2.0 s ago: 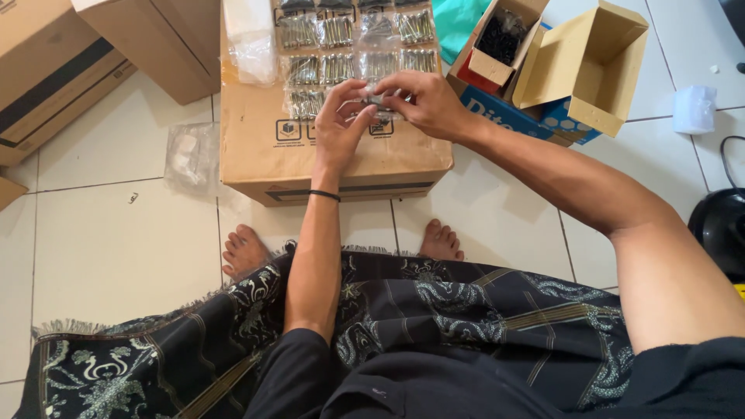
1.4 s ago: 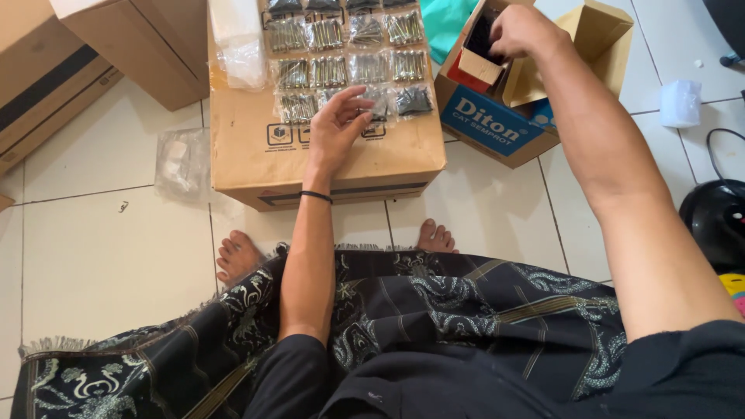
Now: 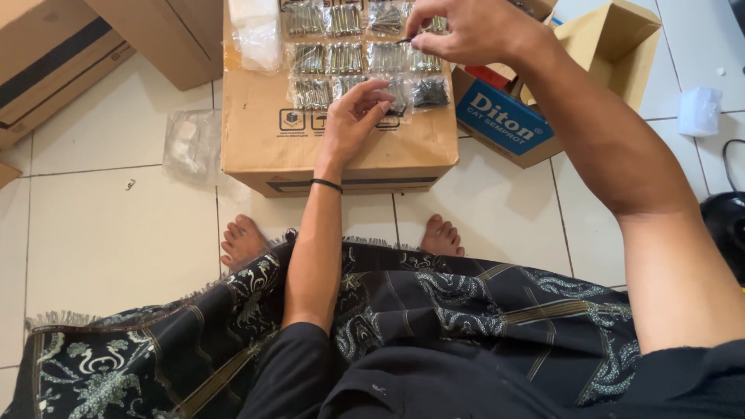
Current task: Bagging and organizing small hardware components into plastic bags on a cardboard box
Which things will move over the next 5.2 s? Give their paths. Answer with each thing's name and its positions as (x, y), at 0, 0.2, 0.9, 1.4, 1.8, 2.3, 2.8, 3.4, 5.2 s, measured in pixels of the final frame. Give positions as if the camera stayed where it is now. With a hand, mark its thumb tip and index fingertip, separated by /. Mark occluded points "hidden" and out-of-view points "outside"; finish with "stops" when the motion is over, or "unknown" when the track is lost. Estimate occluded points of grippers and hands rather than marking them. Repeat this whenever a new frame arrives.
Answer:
black screw: (404, 41) (405, 52) (404, 70) hidden hidden hidden hidden hidden hidden
left hand: (387, 106)/(388, 83) (388, 106)/(389, 83) (392, 109)/(390, 102) (391, 108)/(388, 100) (389, 105)/(387, 101) (389, 106)/(387, 101) (391, 106)/(388, 100) (391, 105)/(388, 102) (393, 115)/(391, 94)
right hand: (413, 42)/(411, 37) (413, 51)/(409, 44) (407, 71)/(406, 72) unknown

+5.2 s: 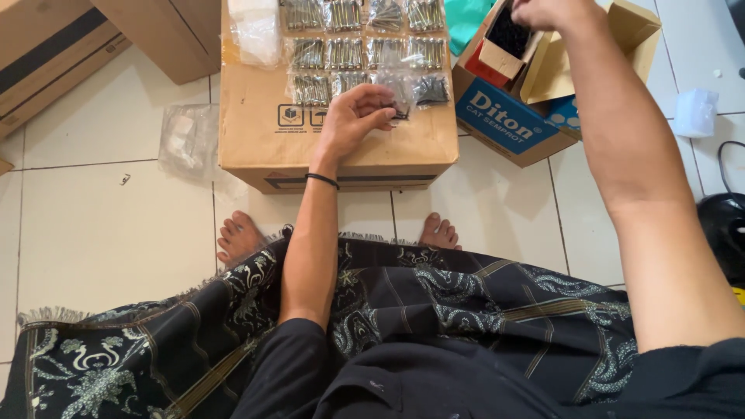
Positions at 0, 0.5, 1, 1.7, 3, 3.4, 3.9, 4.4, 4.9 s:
small clear plastic bag of black screws: (396, 98) (398, 97) (403, 96) (408, 95) (404, 96) (412, 93) (408, 97) (409, 92) (408, 86)

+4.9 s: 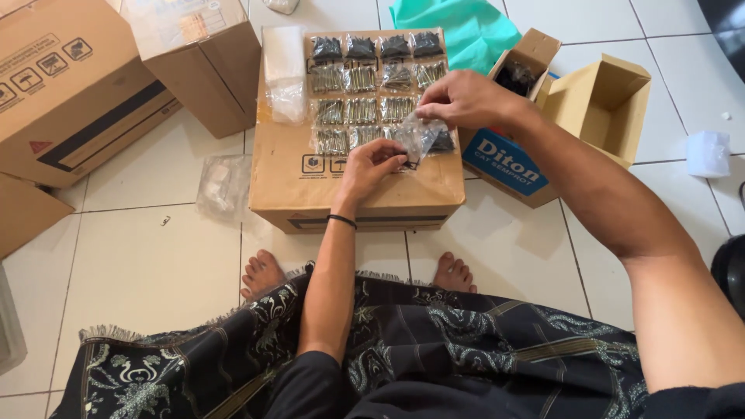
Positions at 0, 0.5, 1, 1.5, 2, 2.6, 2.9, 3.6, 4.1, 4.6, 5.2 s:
small clear plastic bag of black screws: (413, 142) (412, 144) (406, 142) (403, 145) stops
left hand: (404, 161)/(405, 151) (409, 160)/(408, 149) (406, 154)/(403, 145) (405, 166)/(403, 145) (400, 160)/(398, 145) (401, 159)/(402, 140) (404, 164)/(405, 140) (405, 166)/(406, 138) (407, 167)/(410, 145) (404, 165)/(402, 135) (406, 159)/(404, 140)
right hand: (418, 112)/(422, 120) (426, 128)/(425, 135) (422, 121)/(423, 130) (421, 116)/(420, 119) (514, 96)/(507, 88) (517, 101)/(510, 87) (519, 103)/(513, 95) (511, 82)/(513, 76) (400, 112)/(394, 112) unknown

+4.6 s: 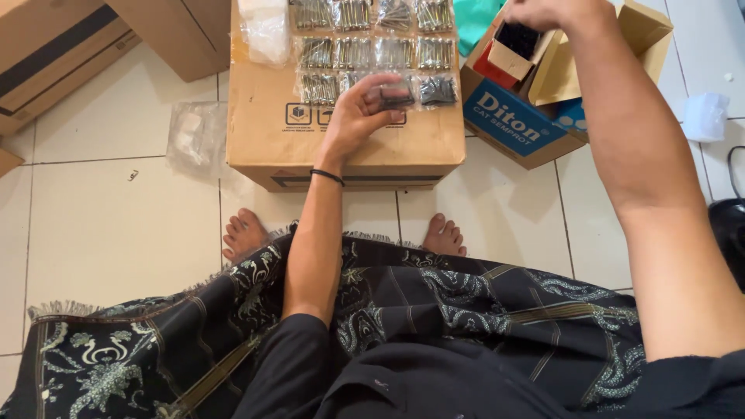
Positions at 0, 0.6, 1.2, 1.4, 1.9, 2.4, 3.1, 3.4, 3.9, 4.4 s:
small clear plastic bag of black screws: (395, 93) (397, 93) (398, 94) (395, 93) (398, 96) (397, 95) (403, 100) (409, 101) stops
left hand: (401, 119)/(400, 83) (403, 112)/(402, 89) (404, 115)/(404, 88) (402, 113)/(403, 88) (402, 115)/(405, 91) (403, 117)/(404, 91) (408, 123)/(412, 98) stops

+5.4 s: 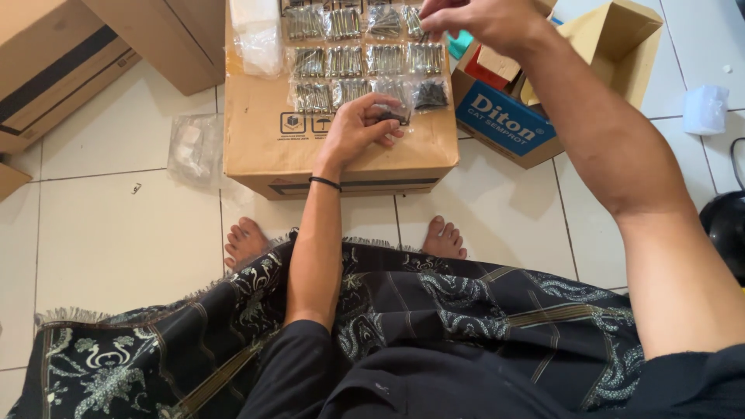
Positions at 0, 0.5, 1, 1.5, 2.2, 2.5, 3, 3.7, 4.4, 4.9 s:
black screw: hidden hidden hidden hidden hidden hidden hidden hidden (498, 13) (398, 56)
right hand: (427, 24)/(421, 19) (397, 58)/(398, 49) (500, 36)/(499, 27) (505, 49)/(497, 27) (507, 48)/(497, 41) (503, 54)/(492, 48) (502, 47)/(494, 40) (497, 37)/(497, 29) (506, 7)/(504, 2) (400, 50)/(396, 44)

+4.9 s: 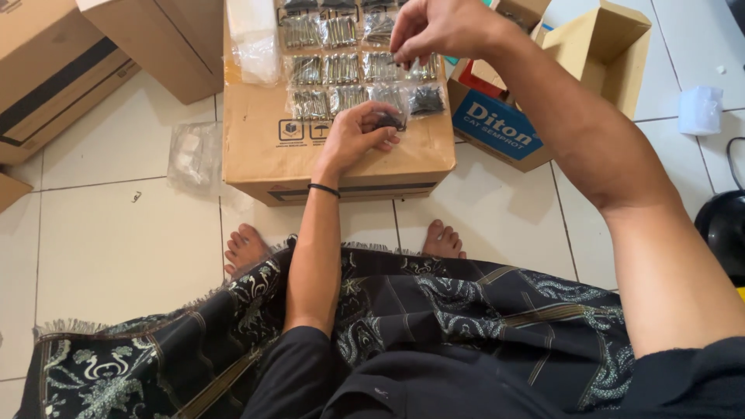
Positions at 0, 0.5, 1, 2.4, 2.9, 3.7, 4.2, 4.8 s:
left hand: (395, 132)/(398, 115) (394, 132)/(396, 111) (389, 118)/(383, 107) (389, 126)/(384, 104) (388, 123)/(384, 101) (382, 114)/(385, 102) stops
right hand: (396, 57)/(392, 51) (387, 64)/(385, 64) (395, 77)/(389, 69) unknown

